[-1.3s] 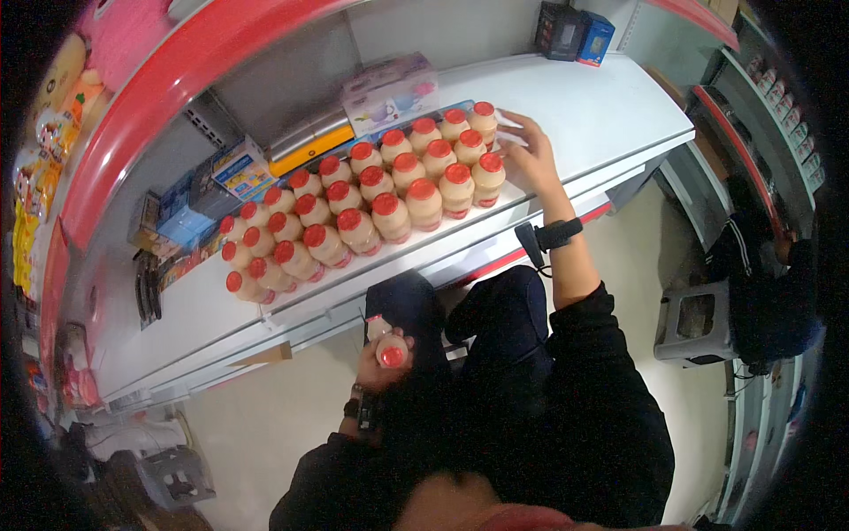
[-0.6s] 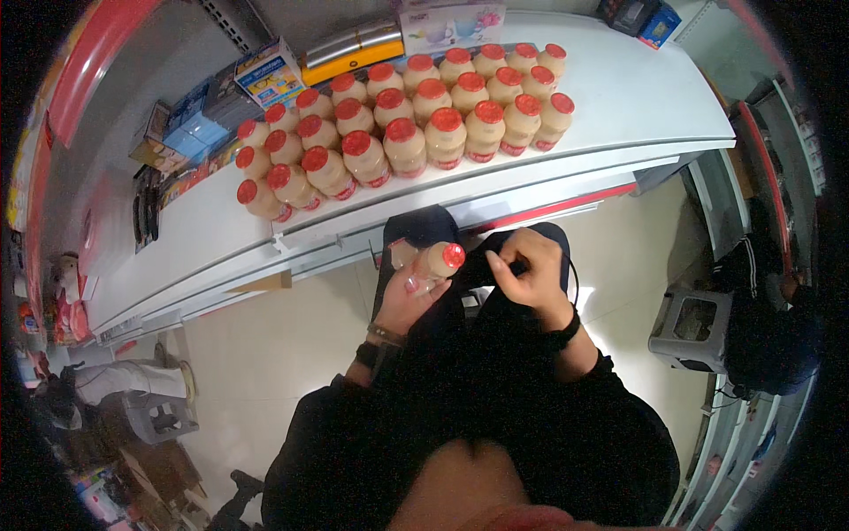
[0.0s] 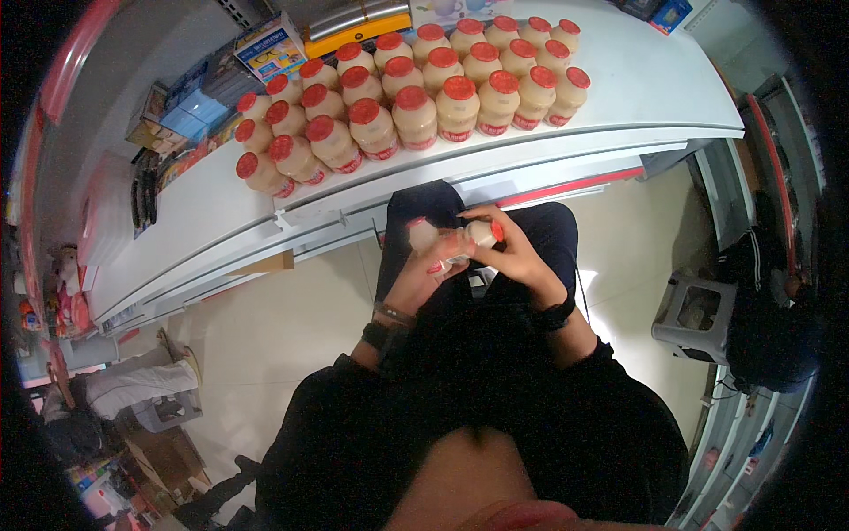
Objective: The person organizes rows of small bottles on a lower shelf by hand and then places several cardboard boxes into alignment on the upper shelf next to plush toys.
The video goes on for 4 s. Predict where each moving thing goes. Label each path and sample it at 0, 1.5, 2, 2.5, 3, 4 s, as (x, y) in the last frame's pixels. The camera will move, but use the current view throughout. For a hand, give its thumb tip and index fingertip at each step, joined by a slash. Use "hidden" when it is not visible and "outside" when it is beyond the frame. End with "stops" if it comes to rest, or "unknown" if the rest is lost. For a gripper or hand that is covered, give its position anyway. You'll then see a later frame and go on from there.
small red-capped drink bottle: (475, 238) (490, 230) (582, 216) (624, 113) (595, 79) (581, 66)
small red-capped drink bottle: (424, 239) (443, 249) (439, 250) stops
left hand: (436, 234)/(456, 228) (469, 258)/(469, 240) (460, 254)/(465, 235) (451, 248)/(462, 239) stops
right hand: (469, 249)/(467, 218) (480, 232)/(478, 222) (575, 230)/(578, 193) (606, 122)/(620, 94) (578, 87)/(599, 59) (576, 99)/(586, 66)

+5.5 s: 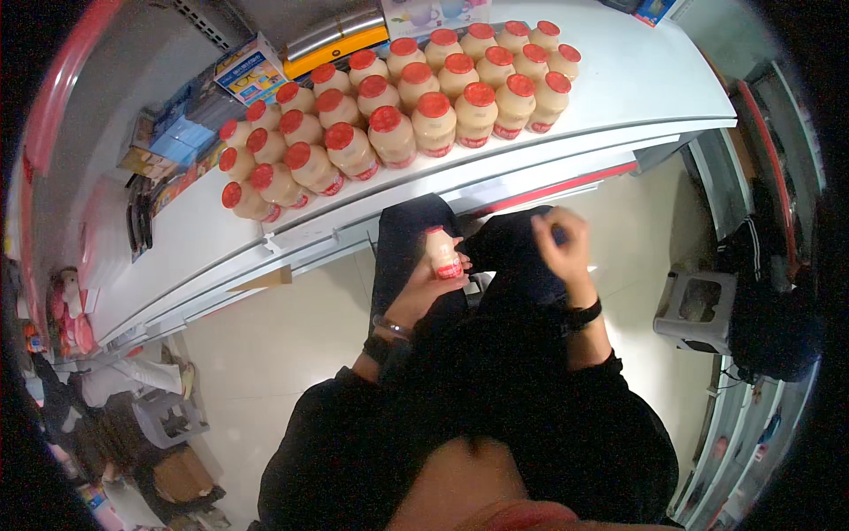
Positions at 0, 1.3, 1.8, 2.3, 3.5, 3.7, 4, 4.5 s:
small red-capped drink bottle: (443, 254) (605, 113) (584, 98) (583, 98) stops
left hand: (465, 276)/(459, 238) (461, 264)/(477, 252) (457, 262)/(474, 251) (456, 260)/(474, 252) (456, 255)/(472, 250) (456, 258)/(472, 251) (454, 256)/(470, 249) (447, 257)/(460, 245)
right hand: (535, 218)/(544, 226) (593, 120)/(609, 103) (575, 115)/(590, 90) (575, 124)/(586, 96) (564, 126)/(583, 99) (563, 128)/(582, 100) (562, 127)/(581, 98) (570, 125)/(582, 86)

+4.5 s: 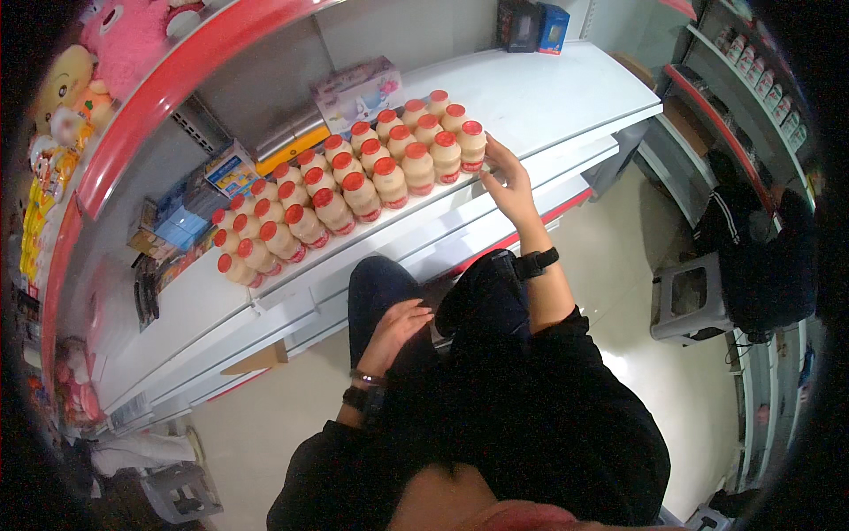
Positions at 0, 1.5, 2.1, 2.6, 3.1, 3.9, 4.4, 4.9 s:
left hand: (406, 308)/(419, 297) (270, 302)/(223, 301) (179, 289)/(185, 247) (189, 272)/(211, 236) (191, 269)/(209, 232) (192, 270)/(207, 236) (191, 275)/(207, 239) (192, 277)/(208, 240)
right hand: (483, 169)/(486, 133) (487, 146)/(480, 133) (495, 87)/(455, 93) (492, 94)/(447, 98) (501, 96)/(455, 92) (496, 98)/(456, 90) (471, 122)/(457, 89) (482, 110)/(456, 91)

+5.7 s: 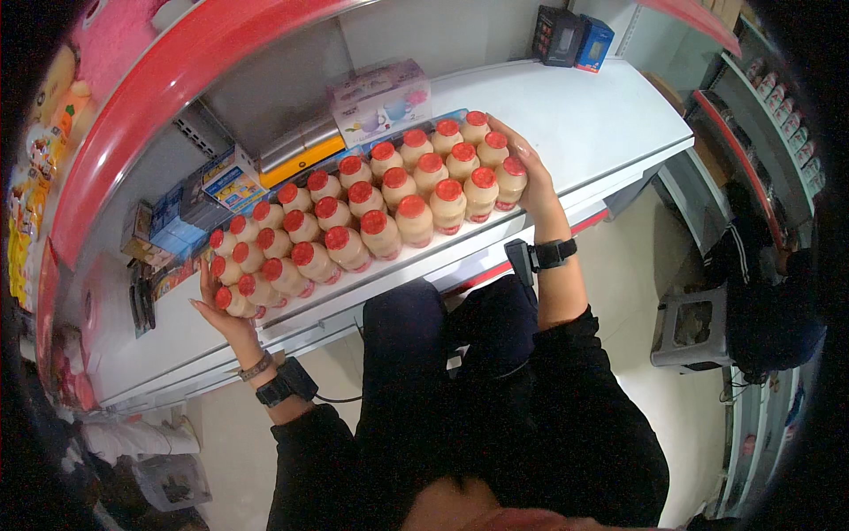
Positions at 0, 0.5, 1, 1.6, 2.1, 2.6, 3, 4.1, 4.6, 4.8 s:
right hand: (522, 138)/(488, 116) (518, 139)/(489, 113) (525, 137)/(492, 112) (530, 119)/(478, 114) (565, 117)/(519, 102) outside unknown

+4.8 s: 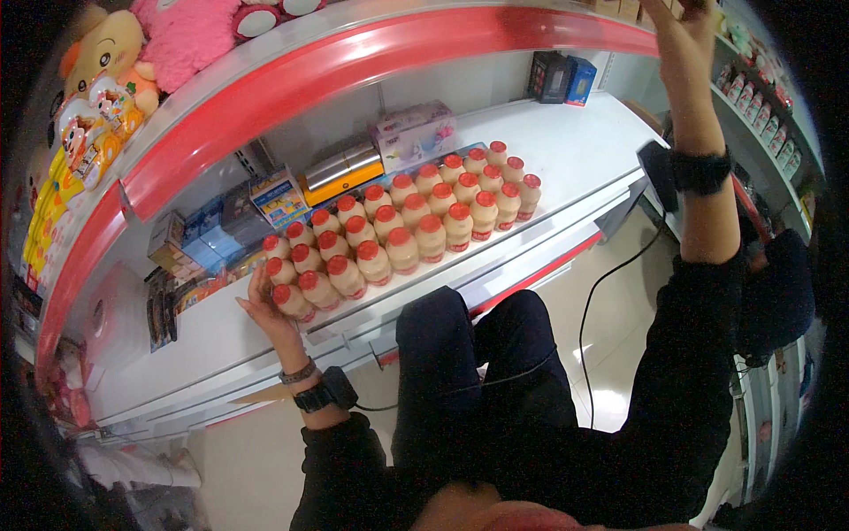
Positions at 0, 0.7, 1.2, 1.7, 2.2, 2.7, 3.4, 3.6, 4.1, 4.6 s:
tall brown cardboard box: (667, 11) (590, 135) (550, 127) (549, 129) (542, 129) stops
right hand: outside (571, 175)/(597, 142) (532, 165)/(556, 139) (546, 170)/(546, 142) (541, 178)/(542, 149) (542, 181)/(539, 146) (561, 165)/(563, 140) (610, 141)/(604, 132) outside outside

